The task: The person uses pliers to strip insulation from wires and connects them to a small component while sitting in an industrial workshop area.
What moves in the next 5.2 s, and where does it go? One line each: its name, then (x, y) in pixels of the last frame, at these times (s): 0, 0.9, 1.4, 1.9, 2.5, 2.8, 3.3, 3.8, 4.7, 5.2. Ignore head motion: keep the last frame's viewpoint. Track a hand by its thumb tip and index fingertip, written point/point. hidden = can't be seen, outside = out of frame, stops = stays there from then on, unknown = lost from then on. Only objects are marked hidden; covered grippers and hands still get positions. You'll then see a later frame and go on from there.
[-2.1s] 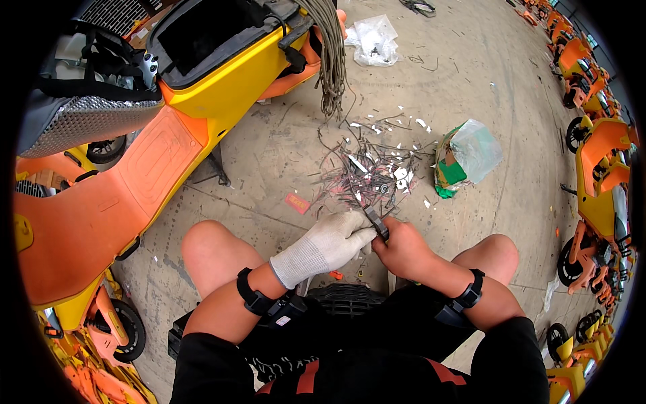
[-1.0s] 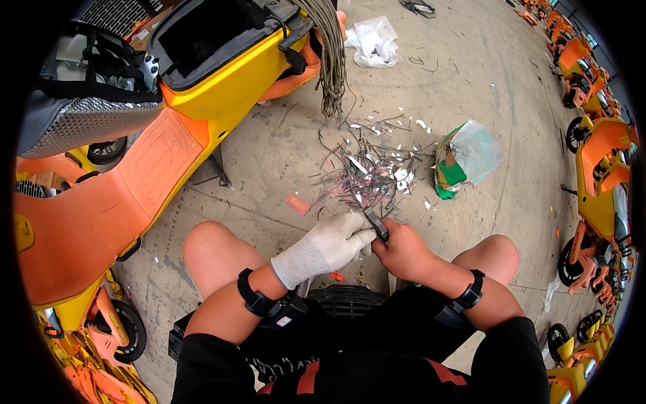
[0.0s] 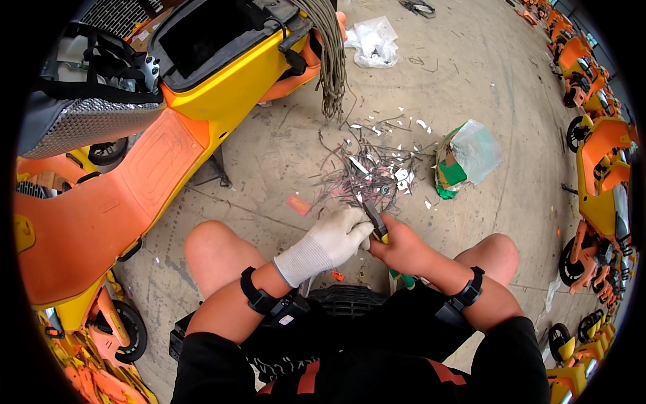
green and yellow handled pliers: (381, 230) (382, 230) (385, 228) (385, 228) (388, 226) (388, 227) (387, 227) (387, 224) (402, 218) (411, 212)
thin dark cable with red inner wires: hidden (360, 201) (363, 207) (366, 211) hidden hidden hidden hidden (362, 197) (384, 213)
left hand: (369, 227)/(364, 238) (361, 215)/(361, 223) (363, 214)/(367, 227) (367, 214)/(370, 228) (370, 216)/(373, 230) (369, 217)/(372, 232) (369, 216)/(371, 233) (367, 215)/(369, 227) (354, 194)/(356, 192) (375, 225)/(373, 216)
right hand: (367, 242)/(374, 231) (381, 253)/(367, 219) (383, 249)/(368, 219) (384, 253)/(366, 222) (371, 242)/(369, 227) (370, 241)/(369, 227) (371, 240)/(370, 229) (373, 243)/(367, 218) (383, 225)/(382, 214) (390, 210)/(390, 218)

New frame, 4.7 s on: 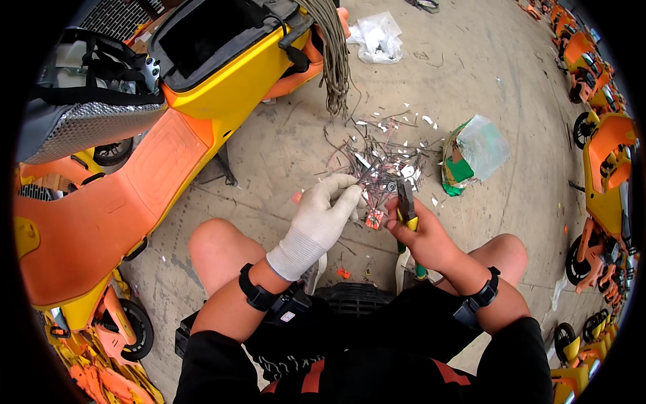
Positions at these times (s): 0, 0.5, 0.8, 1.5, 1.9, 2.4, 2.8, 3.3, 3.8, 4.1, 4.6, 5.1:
green and yellow handled pliers: (408, 215) (416, 209) (408, 221) (422, 214) (416, 214) (415, 211) (409, 232) (406, 241) (401, 237) (403, 231) (405, 269) (398, 299)
thin dark cable with red inner wires: (366, 194) (389, 210) (389, 222) (392, 209) (393, 220) (387, 212) (385, 217) (381, 237) (382, 248) (383, 255) (384, 267) (381, 302)
left hand: (358, 191)/(361, 189) (380, 222)/(378, 213) (379, 232)/(379, 227) (384, 218)/(388, 219) (387, 231)/(394, 236) (375, 216)/(379, 219) (375, 224)/(377, 223) (377, 246)/(372, 246) (379, 239)/(380, 229) (378, 241)/(378, 233) (362, 278)/(381, 269) (356, 312)/(377, 300)
right hand: (388, 222)/(388, 212) (395, 207)/(396, 215) (395, 214)/(397, 228) (397, 210)/(399, 214) (397, 212)/(395, 222) (395, 210)/(390, 215) (411, 235)/(393, 212) (404, 251)/(387, 238) (402, 244)/(394, 229) (388, 243)/(394, 231) (383, 278)/(383, 283) (384, 311)/(391, 318)

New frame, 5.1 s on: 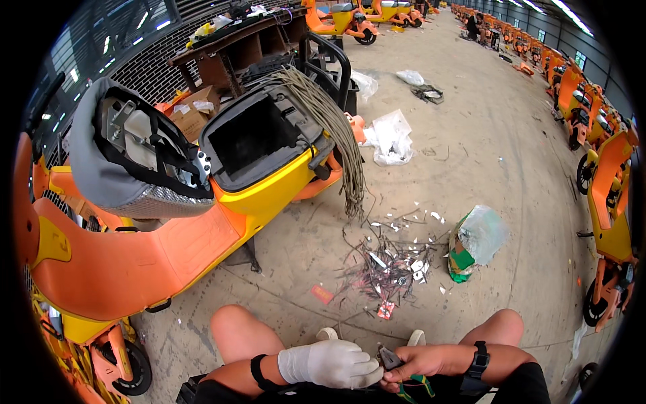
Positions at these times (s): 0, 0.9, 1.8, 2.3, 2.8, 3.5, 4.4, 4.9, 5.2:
green and yellow handled pliers: (398, 370) (401, 343) (406, 341) (409, 357) (409, 358) (400, 364) (402, 377) (405, 380) (414, 380)
thin dark cable with red inner wires: (383, 372) (383, 346) (392, 346) (391, 366) (389, 370) (382, 375) stops
left hand: (361, 379)/(379, 369) (367, 350)/(377, 341) (377, 350)/(379, 344) (378, 367)/(377, 365) (375, 371)/(376, 366) (366, 362)/(365, 357) (370, 382)/(366, 377) (366, 383)/(362, 378) (348, 368)/(344, 365)
right hand: (385, 378)/(392, 386) (382, 354)/(390, 345) (387, 352)/(391, 354) (394, 372)/(394, 371) (395, 374)/(395, 376) (387, 375)/(382, 372) (389, 387)/(389, 382) (395, 388)/(393, 382) (406, 385)/(406, 377)

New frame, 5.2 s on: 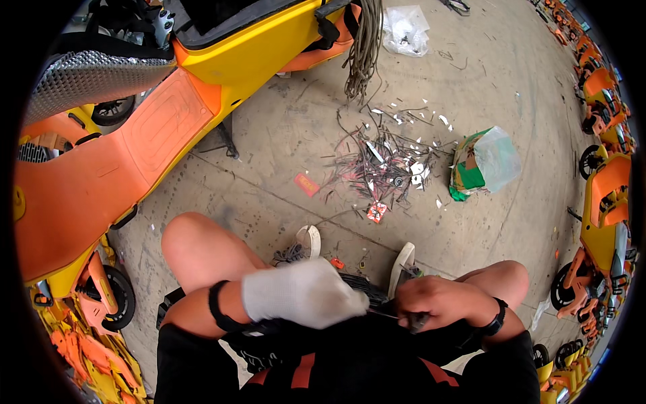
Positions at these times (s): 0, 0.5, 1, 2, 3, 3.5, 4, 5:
green and yellow handled pliers: (417, 320) (429, 242) (445, 224) (421, 222) (402, 213) (401, 218) stops
thin dark cable with red inner wires: (382, 314) (324, 164) (338, 161) (377, 199) (357, 147) (379, 183) (383, 196) (384, 196)
left hand: (344, 298)/(339, 293) (308, 175)/(309, 178) (322, 176)/(324, 174) (381, 217)/(385, 224) (352, 160)/(366, 169) (376, 190)/(376, 187) (384, 207)/(381, 211) (385, 209)/(383, 211)
right hand: (407, 326)/(408, 315) (410, 248)/(418, 250) (427, 206)/(419, 211) (413, 225)/(412, 173) (400, 259)/(384, 210) (401, 259)/(395, 206) (404, 256)/(402, 201) (404, 256)/(394, 214)

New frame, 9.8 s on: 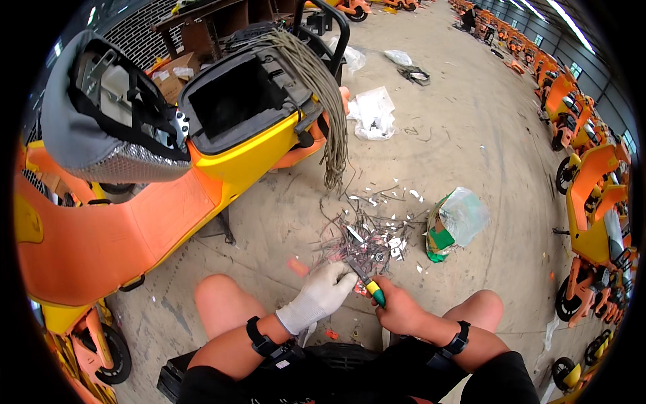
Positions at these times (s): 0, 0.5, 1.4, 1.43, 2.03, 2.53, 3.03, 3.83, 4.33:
green and yellow handled pliers: (369, 285) (373, 285) (371, 285) (371, 284) (401, 274) (396, 295) (390, 295) stops
thin dark cable with red inner wires: (352, 267) (355, 268) (348, 258) (349, 258) (356, 249) (371, 284) (373, 295) (370, 300) (372, 306)
left hand: (353, 277)/(350, 280) (355, 278)/(352, 282) (352, 271)/(358, 282) (352, 270)/(358, 281) (346, 259)/(354, 268) (365, 290)/(363, 302) (369, 297)/(367, 309) (362, 301)/(356, 308) (364, 305)/(360, 311)
right hand: (382, 306)/(373, 282) (383, 307)/(374, 284) (380, 314)/(369, 276) (380, 314)/(370, 275) (390, 289)/(389, 271) (385, 291)/(378, 276) (386, 298)/(377, 286) (375, 305)/(372, 294) (376, 310)/(378, 298)

